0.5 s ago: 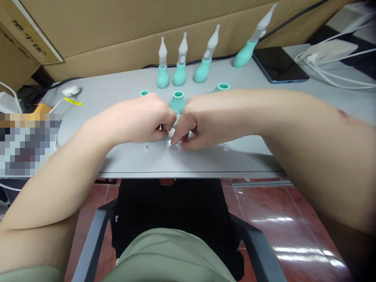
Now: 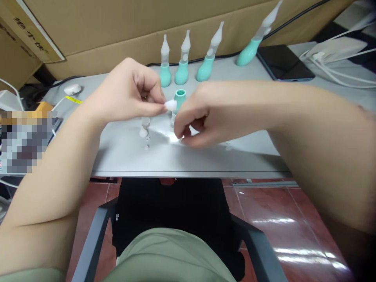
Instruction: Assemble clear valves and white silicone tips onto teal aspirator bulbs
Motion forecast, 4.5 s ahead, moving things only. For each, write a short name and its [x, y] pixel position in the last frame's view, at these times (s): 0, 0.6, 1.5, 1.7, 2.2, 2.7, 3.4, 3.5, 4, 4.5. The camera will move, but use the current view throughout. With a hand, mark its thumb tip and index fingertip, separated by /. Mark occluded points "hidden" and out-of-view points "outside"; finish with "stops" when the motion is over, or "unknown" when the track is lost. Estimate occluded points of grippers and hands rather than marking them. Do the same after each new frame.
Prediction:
white silicone tip: [170, 105] [178, 75] [176, 80] [177, 84] [178, 79] [177, 75] [175, 75] [176, 74] [179, 78] [179, 84]
small clear valve: [176, 121] [185, 70] [181, 76] hidden hidden hidden hidden hidden hidden hidden
left hand: [163, 112]/[159, 111] [176, 89]/[185, 67] [180, 90]/[180, 75] [192, 93]/[178, 86] [187, 92]/[182, 80] [178, 88]/[180, 77] [169, 87]/[181, 70] [170, 89]/[181, 71] [178, 99]/[186, 71] [184, 91]/[182, 89]

